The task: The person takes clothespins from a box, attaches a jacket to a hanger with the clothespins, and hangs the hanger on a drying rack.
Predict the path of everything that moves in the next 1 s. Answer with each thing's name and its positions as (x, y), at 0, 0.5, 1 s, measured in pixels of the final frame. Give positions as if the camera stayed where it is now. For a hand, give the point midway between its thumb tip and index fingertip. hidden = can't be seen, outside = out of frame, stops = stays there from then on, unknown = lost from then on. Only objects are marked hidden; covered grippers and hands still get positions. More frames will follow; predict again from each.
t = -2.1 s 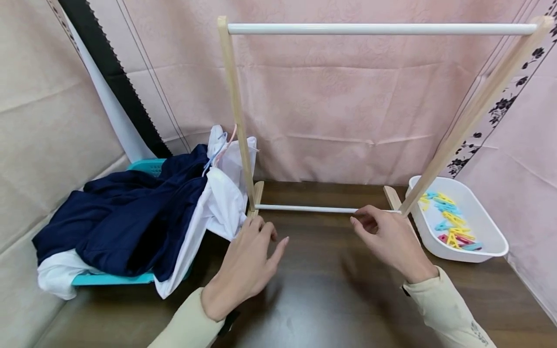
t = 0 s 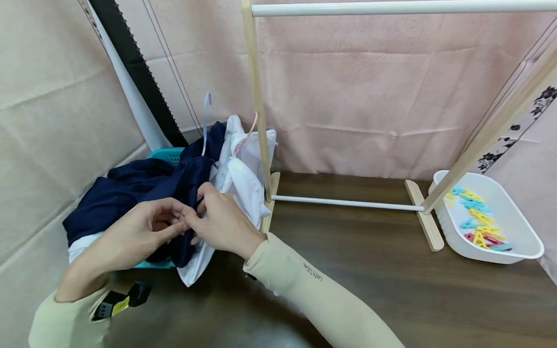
navy blue jacket: (158, 191) (164, 197) (169, 195)
light blue hanger: (205, 147) (195, 132) (195, 126)
left hand: (187, 219) (145, 204) (132, 188)
right hand: (188, 206) (190, 194) (200, 185)

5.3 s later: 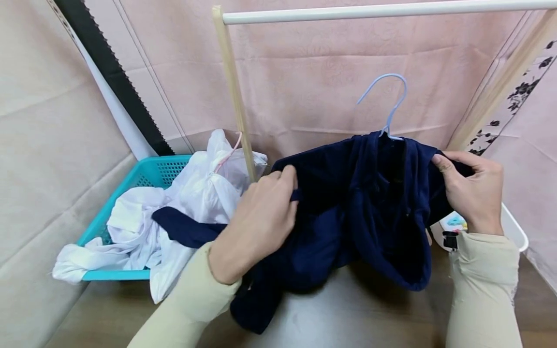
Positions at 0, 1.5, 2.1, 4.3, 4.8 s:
navy blue jacket: (348, 211) (357, 199) (356, 206) (345, 200) (346, 201)
light blue hanger: (388, 130) (381, 131) (370, 136) (354, 128) (353, 129)
left hand: (289, 192) (322, 239) (280, 162) (264, 157) (264, 158)
right hand: (434, 154) (433, 154) (422, 155) (475, 229) (474, 230)

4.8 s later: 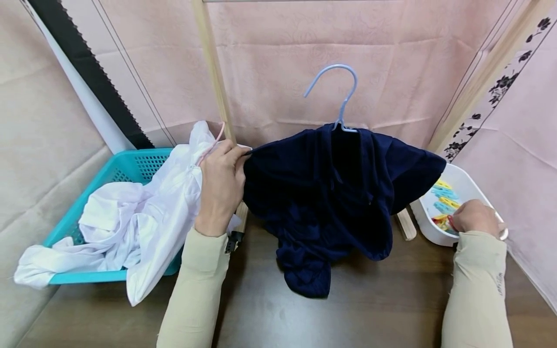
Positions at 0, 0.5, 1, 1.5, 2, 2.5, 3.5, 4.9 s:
yellow clothespin: hidden hidden (457, 213) (449, 205) (451, 197) (466, 167) (436, 150) (418, 151)
right hand: (456, 222) (457, 227) (452, 216) (452, 206) (455, 191) (470, 161) (447, 138) (457, 163)

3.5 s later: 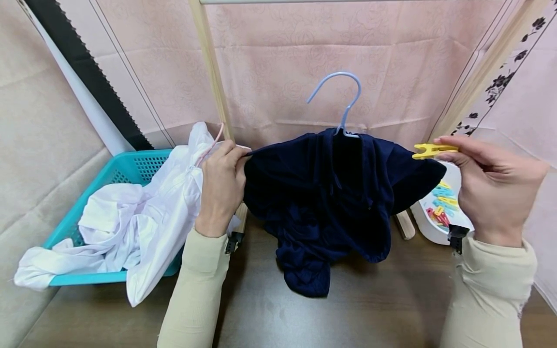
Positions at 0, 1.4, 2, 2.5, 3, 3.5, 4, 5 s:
yellow clothespin: (433, 151) (415, 152) stops
yellow clothespin: hidden hidden hidden (438, 210) (450, 196) (444, 182) (461, 167) (477, 141)
right hand: (444, 139) (454, 162) (435, 203) (440, 207) (444, 198) (446, 179) (455, 159) (481, 137)

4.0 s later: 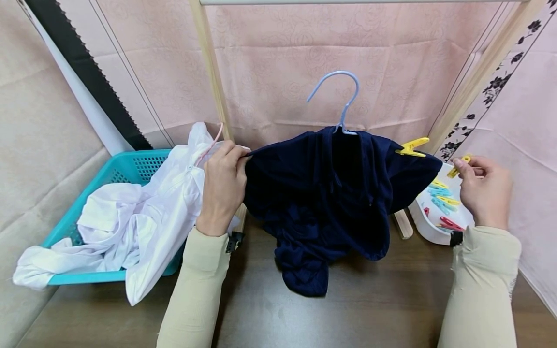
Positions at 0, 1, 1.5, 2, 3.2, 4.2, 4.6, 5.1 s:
light blue hanger: (341, 124) (342, 124) (344, 125) (347, 127) (354, 128) (346, 127) (345, 131) (342, 132)
yellow clothespin: (413, 148) (413, 148) (422, 143) (416, 152) (419, 151) (414, 151) (416, 158) (414, 164)
yellow clothespin: (459, 166) (474, 139) (394, 150) hidden (266, 157) (259, 150) stops
right hand: (453, 159) (478, 135) (408, 150) unknown

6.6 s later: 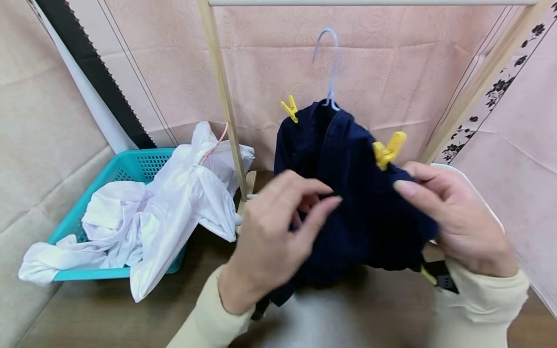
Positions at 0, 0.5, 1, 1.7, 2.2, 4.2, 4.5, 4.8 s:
navy blue jacket: (346, 191) (326, 182) (325, 188) (301, 187) (284, 159) (294, 125) (297, 137) (295, 136)
light blue hanger: (331, 99) (318, 109) (323, 102) (321, 85) (271, 43) (292, 65) stops
yellow clothespin: (388, 151) (306, 175) (286, 164) (252, 132) (217, 109) (243, 128) stops
yellow clothespin: (291, 109) (320, 92) (337, 93) (365, 98) (318, 41) (332, 60) stops
left hand: (325, 191) (317, 201) (291, 193) (249, 158) (222, 133) (238, 152) (235, 150) (223, 152)
right hand: (392, 189) (303, 221) (275, 222) (303, 187) (298, 179) (318, 148) (301, 182) (304, 184)

